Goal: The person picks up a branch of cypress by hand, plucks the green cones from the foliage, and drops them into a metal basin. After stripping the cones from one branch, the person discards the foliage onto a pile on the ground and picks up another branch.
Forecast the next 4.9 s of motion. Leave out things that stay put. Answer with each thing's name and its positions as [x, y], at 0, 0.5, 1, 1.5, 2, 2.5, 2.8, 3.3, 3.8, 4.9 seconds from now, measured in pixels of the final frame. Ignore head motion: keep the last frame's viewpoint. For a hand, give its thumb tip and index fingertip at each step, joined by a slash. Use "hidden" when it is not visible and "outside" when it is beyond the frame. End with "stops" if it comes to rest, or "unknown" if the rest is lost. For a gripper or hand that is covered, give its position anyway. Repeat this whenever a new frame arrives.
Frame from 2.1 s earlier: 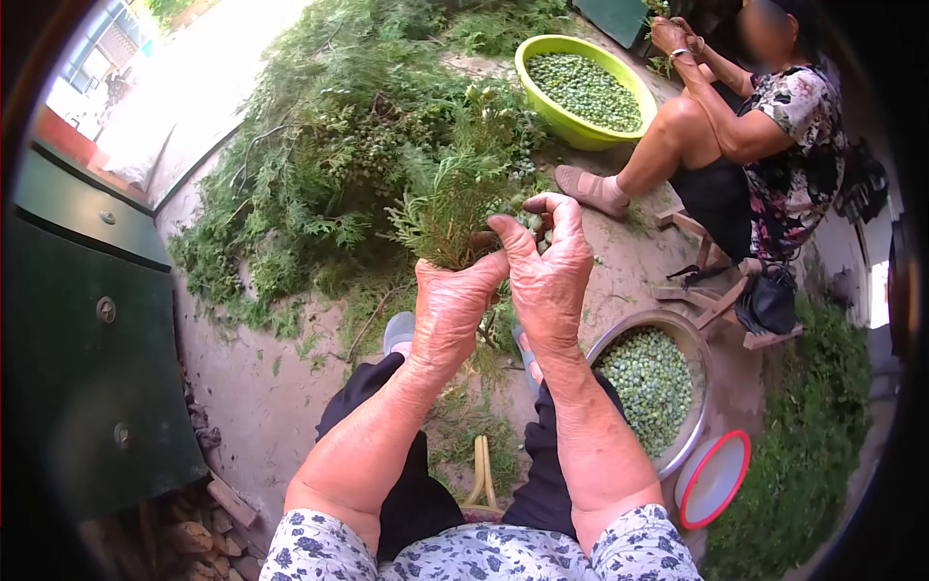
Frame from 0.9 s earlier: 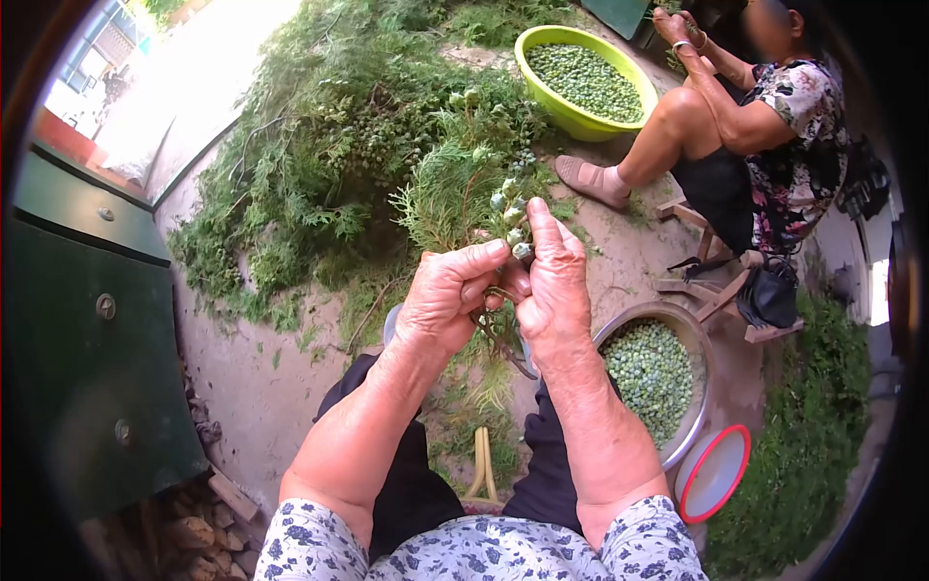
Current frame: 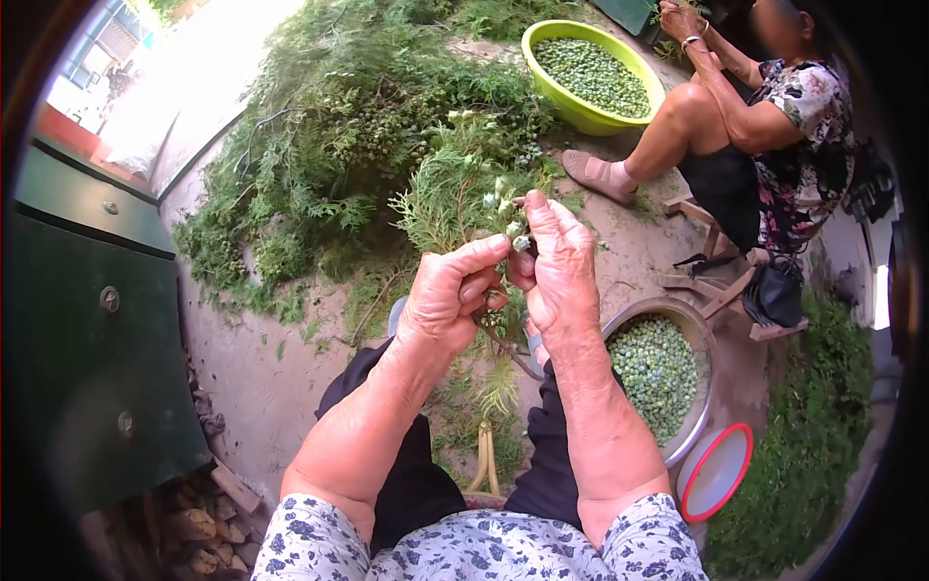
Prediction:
cypress branch with green cones: [456, 206] [437, 202] [420, 211] [416, 221] [361, 216] [382, 208] [389, 208] [404, 205] [386, 202] [398, 201]
left hand: [498, 238]/[488, 257] [491, 238]/[483, 266] [463, 248]/[461, 268] [469, 253]/[474, 272] [420, 232]/[415, 247] [442, 239]/[433, 225] [448, 239]/[441, 241] [447, 229]/[446, 213] [438, 235]/[433, 226] [453, 240]/[439, 229]
right hand: [539, 194]/[526, 211] [525, 188]/[507, 205] [515, 201]/[509, 226] [515, 197]/[500, 216] [495, 201]/[490, 196] [444, 222]/[448, 226] [505, 192]/[490, 201] [462, 216]/[468, 210] [460, 223]/[459, 212] [469, 229]/[469, 215]

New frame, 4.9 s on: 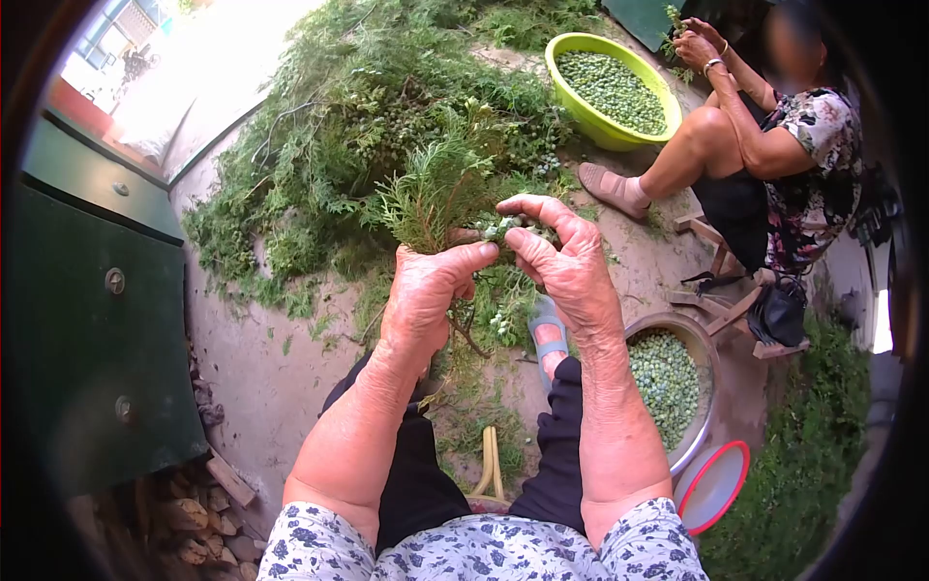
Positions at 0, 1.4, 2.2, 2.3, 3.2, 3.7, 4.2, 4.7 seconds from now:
cypress branch with green cones: [440, 203] [450, 216] [432, 210] [435, 211] [399, 264] [347, 372] [418, 436] [409, 434]
round metal basin of green cones: [650, 394] [650, 394] [650, 394] [650, 394] [650, 394] [651, 413] [653, 417] [650, 407]
left hand: [492, 245]/[478, 233] [499, 268]/[490, 252] [478, 240]/[473, 250] [487, 245]/[483, 249] [443, 271]/[447, 288] [349, 368]/[379, 400] [423, 466]/[454, 468] [434, 472]/[435, 460]
right hand: [510, 236]/[509, 222] [502, 244]/[495, 242] [514, 234]/[508, 222] [514, 233]/[513, 220] [678, 301]/[680, 284] [699, 409]/[706, 393] [710, 421]/[716, 411] [712, 422]/[715, 417]

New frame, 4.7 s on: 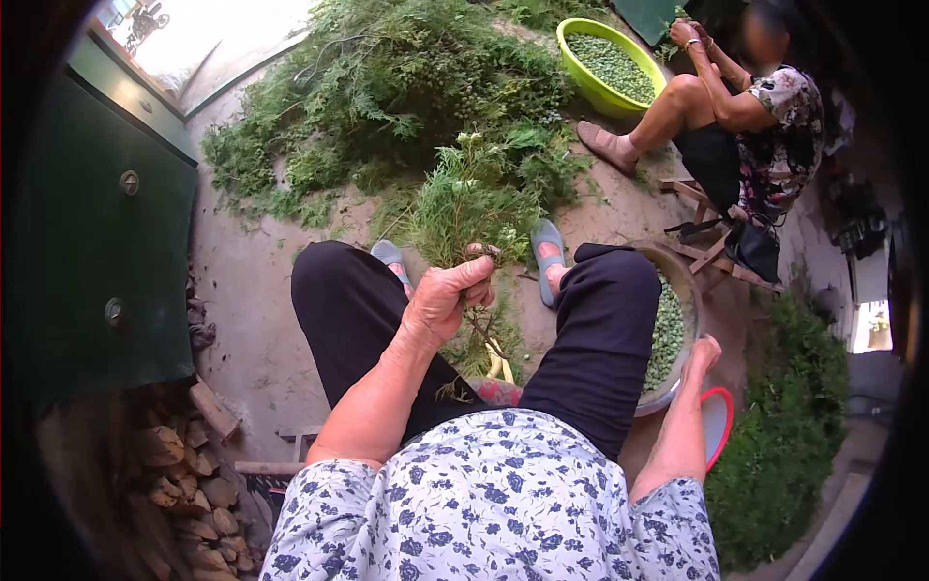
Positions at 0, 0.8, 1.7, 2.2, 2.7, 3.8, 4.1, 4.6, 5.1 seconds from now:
cypress branch with green cones: [467, 218] [482, 238] [502, 225] [473, 252] [478, 256] [478, 260] [481, 260] [477, 256] [470, 254]
left hand: [487, 256]/[485, 254] [510, 281]/[502, 264] [489, 279]/[481, 256] [453, 230]/[452, 227] [482, 255]/[485, 253] [503, 278]/[495, 253] [505, 277]/[502, 257] [503, 273]/[496, 253] [497, 267]/[496, 256]
right hand: [701, 339]/[703, 338] [677, 248]/[674, 239] [505, 263]/[516, 257] [488, 283]/[493, 277] [494, 276]/[501, 274] [517, 260]/[512, 247] [519, 262]/[512, 245] [517, 263]/[515, 250] [539, 235]/[539, 227]

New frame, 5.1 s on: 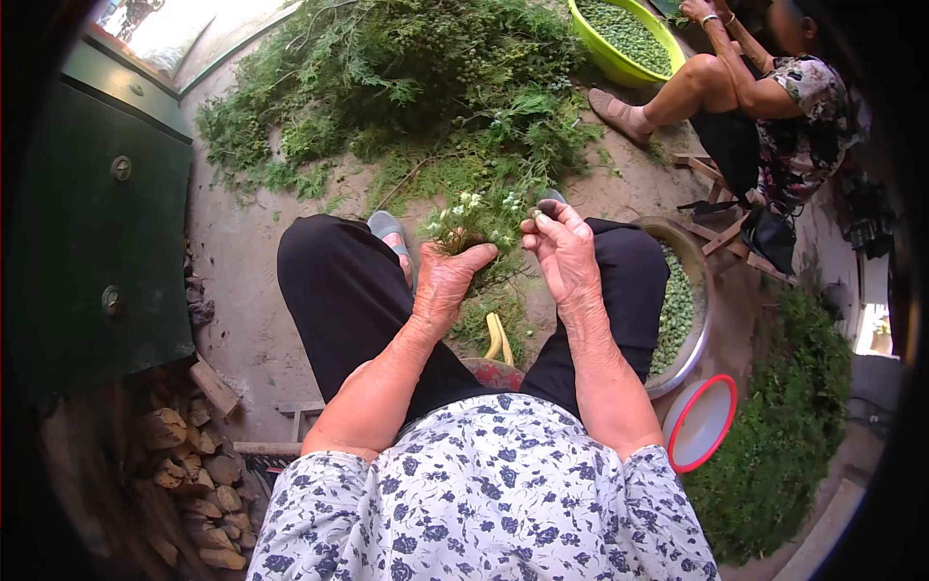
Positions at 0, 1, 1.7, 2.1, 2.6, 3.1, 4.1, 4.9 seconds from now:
cypress branch with green cones: [464, 232] [471, 234] [470, 231] [460, 250] [464, 246] [466, 253] [486, 252] [492, 265]
left hand: [494, 247]/[494, 235] [495, 247]/[494, 233] [495, 245]/[493, 226] [451, 226]/[450, 218] [455, 241]/[462, 230] [476, 240]/[477, 228] [487, 243]/[488, 239] [493, 251]/[494, 238]
right hand: [543, 212]/[544, 202] [512, 233]/[505, 230] [516, 231]/[504, 226] [679, 223]/[681, 209] [705, 255]/[705, 242] [505, 266]/[504, 252] [510, 247]/[512, 221] [533, 234]/[520, 235]

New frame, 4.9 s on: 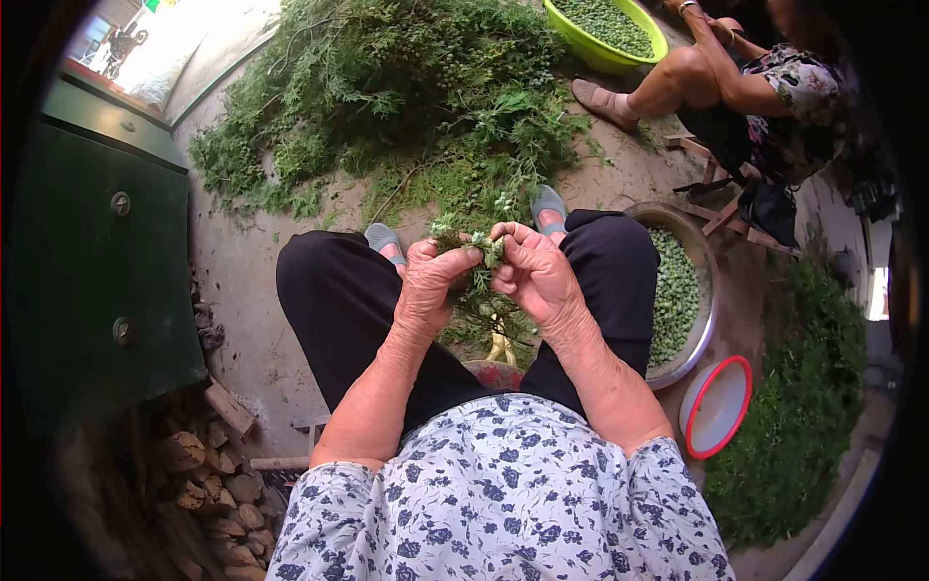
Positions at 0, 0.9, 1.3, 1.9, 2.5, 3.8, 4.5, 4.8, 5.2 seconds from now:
left hand: [473, 255]/[474, 242] [477, 254]/[479, 247] [479, 262]/[478, 250] [482, 263]/[481, 250] [485, 264]/[487, 256] [465, 238]/[449, 253] [460, 235]/[455, 246] [473, 249]/[472, 239] [469, 246]/[455, 240]
right hand: [510, 234]/[499, 237] [500, 235]/[489, 238] [507, 235]/[498, 247] [505, 236]/[497, 247] [487, 247]/[480, 243] [506, 233]/[501, 230] [478, 258]/[479, 240] [484, 251]/[485, 245] [535, 224]/[528, 218]

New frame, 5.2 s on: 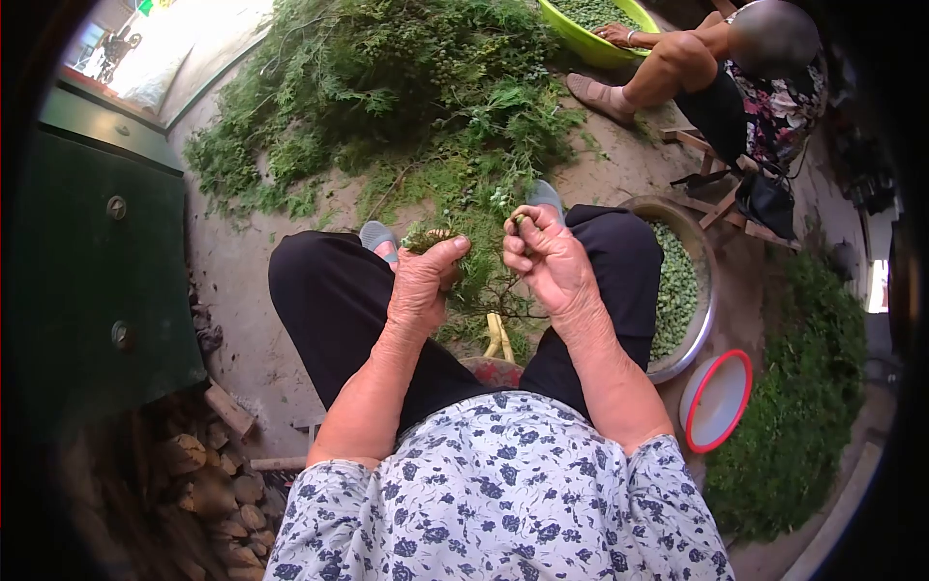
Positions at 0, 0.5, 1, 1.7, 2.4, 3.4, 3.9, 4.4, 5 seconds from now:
cypress branch with green cones: [453, 261] [462, 242] [471, 250] [477, 252] [478, 262] [425, 238] [425, 170] [430, 169] hidden
left hand: [462, 241]/[448, 236] [470, 247]/[466, 219] [475, 239]/[477, 231] [488, 253]/[488, 245] [486, 267]/[489, 258] [360, 203]/[371, 206] [335, 132]/[337, 149] [298, 91]/[299, 92] [264, 123]/[270, 123]
right hand: [529, 217]/[522, 212] [719, 258]/[720, 248] [723, 252]/[728, 239] [509, 248]/[503, 233] [500, 252]/[497, 243] [697, 267]/[701, 254] [553, 219]/[544, 170] [509, 213]/[511, 207] [430, 3]/[428, 6]

